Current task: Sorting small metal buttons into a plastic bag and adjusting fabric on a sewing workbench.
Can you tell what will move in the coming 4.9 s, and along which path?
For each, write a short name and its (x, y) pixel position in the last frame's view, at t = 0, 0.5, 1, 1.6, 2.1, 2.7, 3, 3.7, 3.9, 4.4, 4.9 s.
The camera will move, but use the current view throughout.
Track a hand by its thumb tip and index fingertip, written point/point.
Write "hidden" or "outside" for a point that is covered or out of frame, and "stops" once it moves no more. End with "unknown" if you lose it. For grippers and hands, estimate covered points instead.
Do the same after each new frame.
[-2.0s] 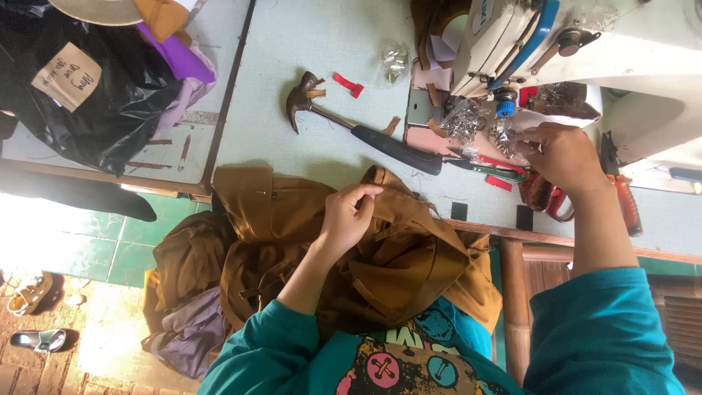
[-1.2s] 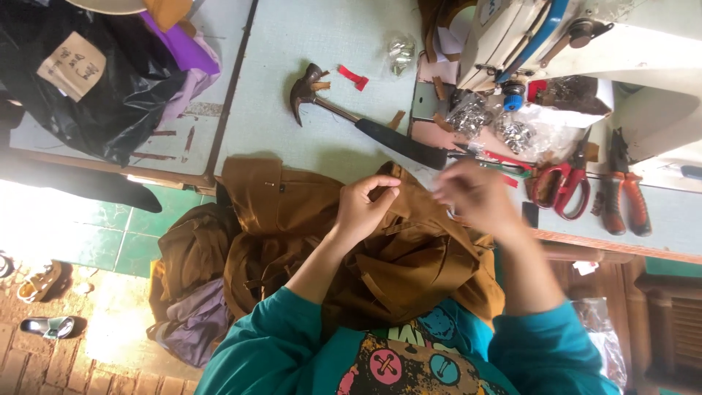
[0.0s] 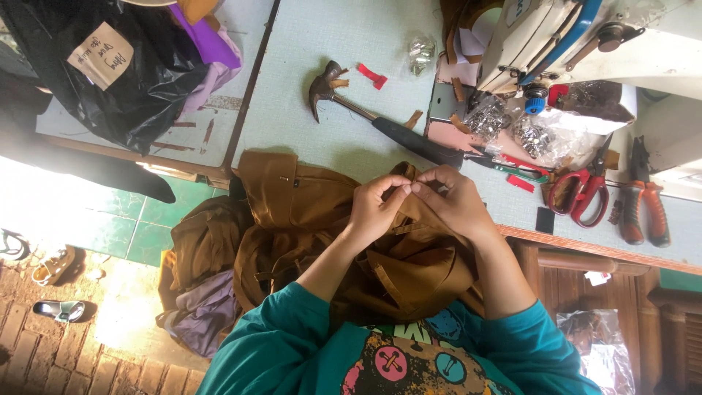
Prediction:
small silver metal fastener: (411, 185) (438, 184) (422, 205) (404, 230) (424, 191) (418, 191) (405, 204) stops
left hand: (408, 186)/(411, 181) (402, 193)/(411, 176) (398, 195)/(392, 161) (394, 195)/(402, 190) (404, 196)/(409, 183) (402, 185)/(405, 183) (401, 194)/(408, 184) (400, 208)/(406, 182) (399, 207)/(408, 182) (406, 208)/(405, 181) (411, 206)/(413, 181)
right hand: (415, 184)/(418, 180) (438, 192)/(437, 190) (407, 213)/(408, 212) (404, 226)/(409, 228) (422, 198)/(424, 195) (423, 201)/(418, 200) (413, 203)/(407, 204) (410, 206)/(406, 203) (411, 205)/(408, 203) (411, 203)/(407, 199) (412, 206)/(416, 195)

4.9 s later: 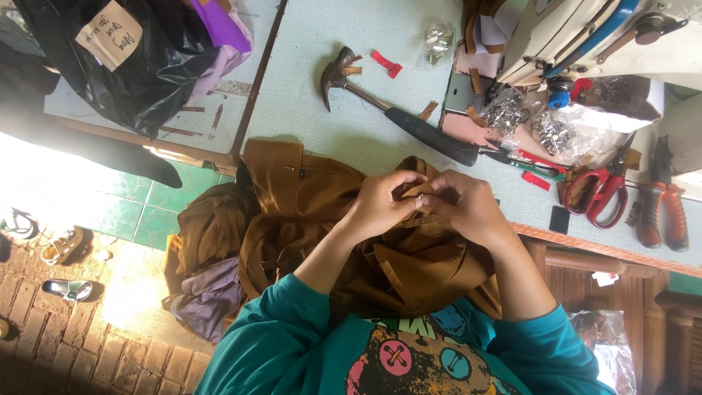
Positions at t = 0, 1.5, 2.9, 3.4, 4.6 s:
brown trousers: (373, 250) (387, 262) (400, 272) (392, 266) (397, 282)
left hand: (423, 200)/(427, 175) (474, 201)/(473, 201) (452, 196)/(461, 200) (470, 207)/(477, 214) (451, 221)/(447, 185)
right hand: (424, 200)/(429, 188) (479, 217)/(489, 213) (471, 203)/(471, 215) (477, 213)/(482, 207) (477, 201)/(473, 214)

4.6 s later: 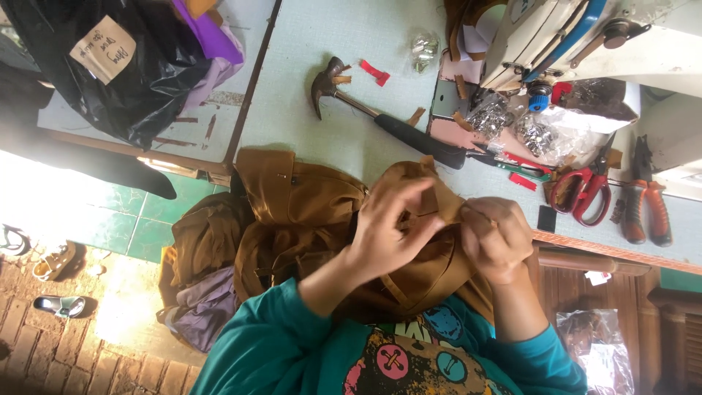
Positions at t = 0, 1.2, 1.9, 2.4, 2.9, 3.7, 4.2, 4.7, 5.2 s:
brown trousers: (389, 281) (392, 250) (402, 253) (403, 255) (408, 258) (403, 265) (402, 275) stops
left hand: (439, 220)/(434, 185) (419, 204)/(412, 192) (427, 205)/(419, 198) (431, 199)/(428, 191) (439, 204)/(434, 197) (446, 203)/(446, 188) (455, 211)/(453, 197) (453, 217)/(453, 202) (457, 215)/(460, 202)
right hand: (464, 200)/(461, 213) (605, 126)/(591, 129) (595, 96)/(592, 72) (605, 84)/(602, 57) (618, 89)/(629, 73) (607, 133)/(600, 141) (467, 204)/(466, 210) (465, 208)/(460, 214) (461, 216)/(462, 212)

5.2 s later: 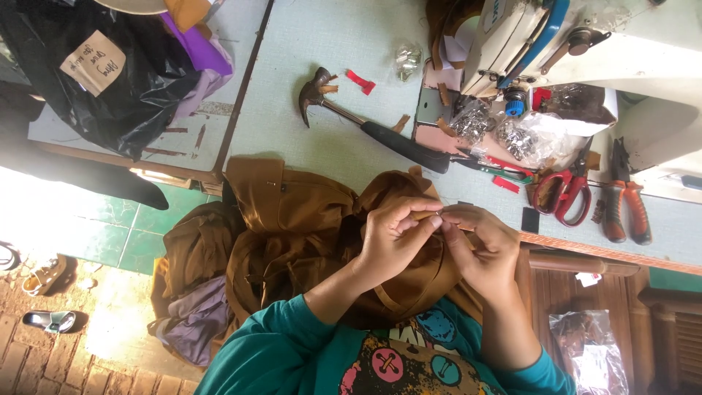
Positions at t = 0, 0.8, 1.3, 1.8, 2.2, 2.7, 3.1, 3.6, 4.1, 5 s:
brown trousers: (389, 281) (387, 272) (381, 263) (379, 265) (379, 265) (380, 266) (380, 269) (379, 269) (383, 277) (375, 262)
orange-handled pliers: (623, 189) (623, 188) (635, 221) (455, 244) (450, 246) (448, 243) (452, 238) (459, 244) (466, 234) (449, 243)
left hand: (438, 218)/(440, 205) (418, 200)/(419, 193) (410, 195)/(409, 184) (416, 193)/(418, 178) (420, 199)/(422, 183) (420, 200)/(421, 182) (421, 197)/(423, 179) (417, 196)/(421, 179) (417, 194)/(427, 183) (416, 205)/(429, 186)
right hand: (442, 219)/(443, 215) (602, 205)/(627, 198) (634, 225)/(624, 270) (471, 275)/(450, 268) (471, 272)/(452, 276) (454, 259)/(444, 266) (444, 254)/(452, 246) (460, 275)/(448, 266) (460, 252)/(477, 243) (444, 262)/(437, 271)

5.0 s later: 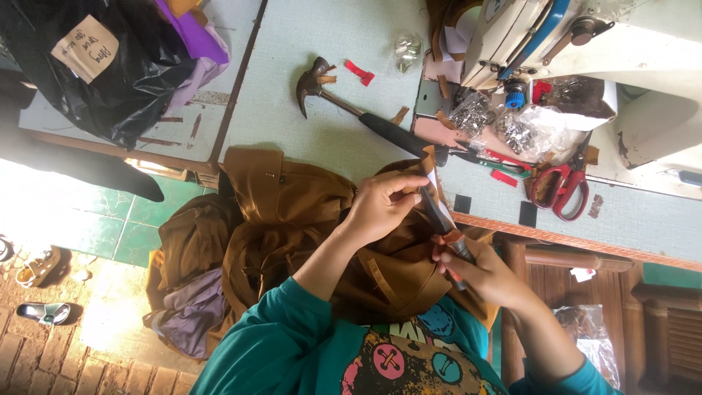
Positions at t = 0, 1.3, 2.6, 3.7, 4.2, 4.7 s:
brown trousers: (373, 255) (353, 247) (359, 247) (343, 258) (349, 260) (352, 261)
claw hammer with black grip: (364, 117) (364, 117) (364, 117) (387, 89) (443, 197) (440, 197)
orange-handled pliers: (449, 236) (625, 182) (622, 187) stops
small silver metal fastener: hidden (449, 222) (384, 175) hidden (382, 173) (382, 173)
left hand: (415, 197)/(429, 178) (448, 223)/(458, 214) (385, 176)/(386, 166) (385, 205)/(385, 177) (386, 209)/(385, 178) (387, 210)/(388, 177)
right hand: (442, 256)/(436, 264) (610, 185)/(636, 192) (420, 154)/(428, 146) (391, 94)/(391, 94) (444, 207)/(438, 173) (439, 200)/(428, 172)

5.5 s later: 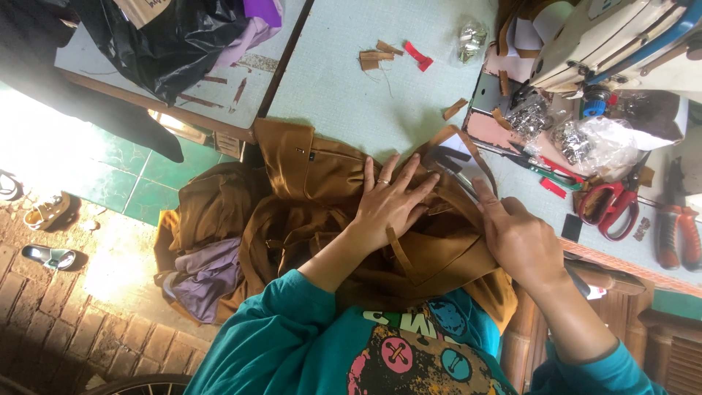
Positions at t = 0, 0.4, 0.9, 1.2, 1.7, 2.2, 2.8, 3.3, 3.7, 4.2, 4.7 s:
brown trousers: (384, 252) (383, 253) (382, 251) (383, 247) (379, 227) (402, 218) (419, 238) (386, 244) (263, 215) (199, 265) (254, 199)
claw hammer with black grip: (491, 206) (489, 206) (506, 184) (463, 103) (431, 84) (414, 89) stops
small silver metal fastener: hidden hidden hidden hidden hidden (488, 163) (512, 191) hidden hidden hidden hidden
left hand: (423, 207)/(435, 175) (421, 209)/(434, 177) (420, 209)/(432, 176) (422, 205)/(431, 169) (409, 164)/(417, 162) (517, 144)/(514, 142) (551, 171)/(539, 172) (417, 201)/(397, 194) (166, 157)/(165, 147) (236, 145)/(231, 115) (518, 164)/(547, 146)
right hand: (484, 208)/(476, 180) (484, 208)/(477, 182) (494, 182)/(489, 156) (445, 105)/(431, 81) (411, 85)/(400, 70) (486, 185)/(485, 181) (517, 192)/(512, 192) (465, 254)/(464, 211) (448, 265)/(461, 234) (523, 261)/(505, 236) (577, 166)/(585, 156)

